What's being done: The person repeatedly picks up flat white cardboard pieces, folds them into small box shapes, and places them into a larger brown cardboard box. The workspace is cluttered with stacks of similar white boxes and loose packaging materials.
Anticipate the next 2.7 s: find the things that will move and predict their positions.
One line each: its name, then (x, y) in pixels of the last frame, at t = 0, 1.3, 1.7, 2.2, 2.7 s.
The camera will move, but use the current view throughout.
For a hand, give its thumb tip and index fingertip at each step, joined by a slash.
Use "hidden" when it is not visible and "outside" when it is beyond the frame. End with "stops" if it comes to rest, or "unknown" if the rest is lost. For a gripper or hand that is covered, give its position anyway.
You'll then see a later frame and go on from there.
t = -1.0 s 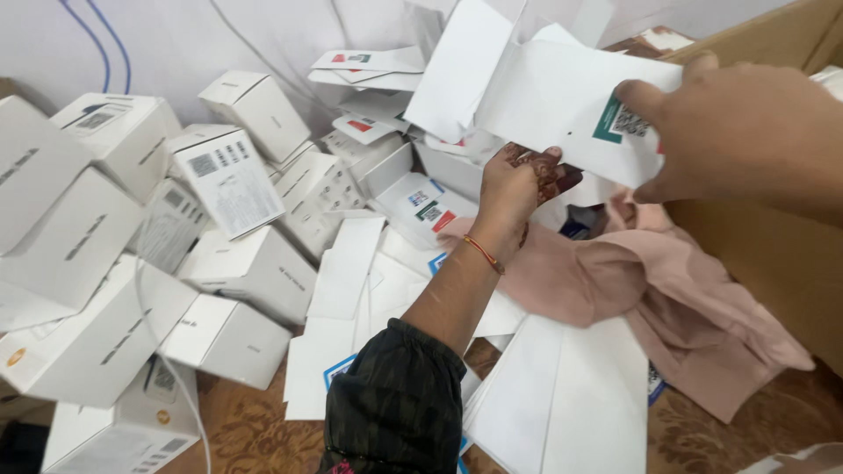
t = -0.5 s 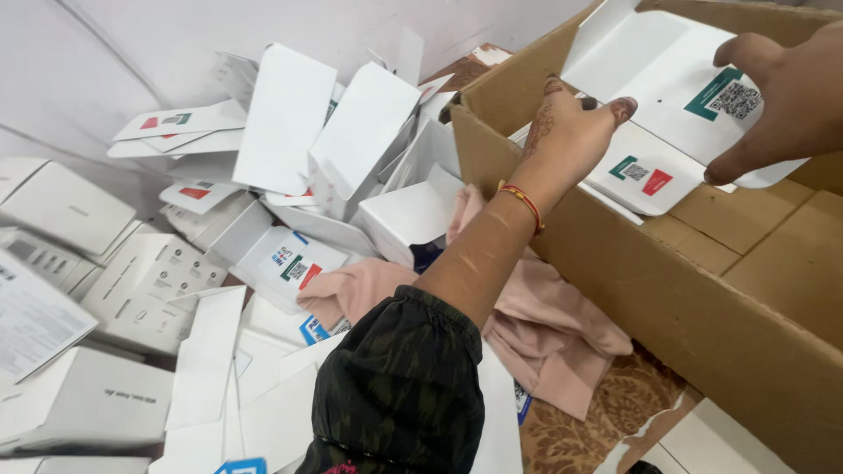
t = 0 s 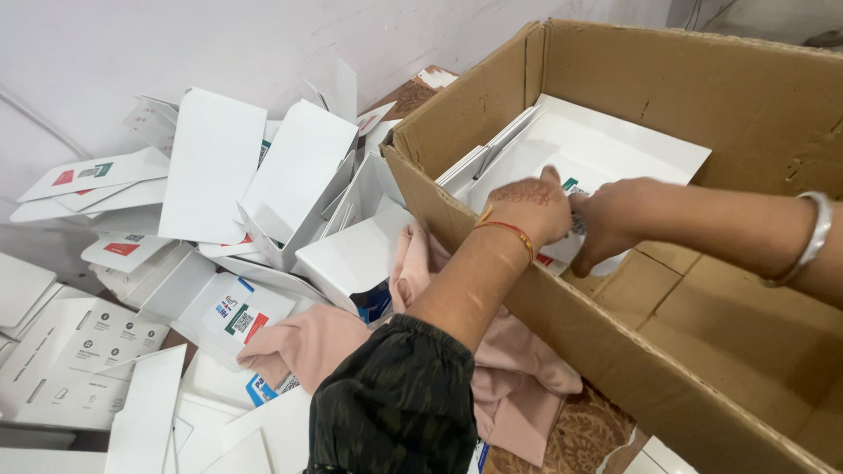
white cardboard piece with green QR label: (599, 165) (503, 188) hidden hidden hidden
pink cloth: (498, 349) (498, 349) (498, 349) (446, 297) (435, 309)
plain white flat sheet: (145, 411) (145, 411) (155, 401) (173, 395) (217, 396)
left hand: (556, 193)/(539, 175) (318, 274)/(327, 250) (169, 413)/(115, 410) (188, 429)/(118, 426) (231, 447)/(171, 424)
right hand: (584, 277)/(578, 213) (489, 183)/(488, 169) (278, 373)/(278, 353) (250, 365)/(245, 346) (226, 368)/(199, 355)

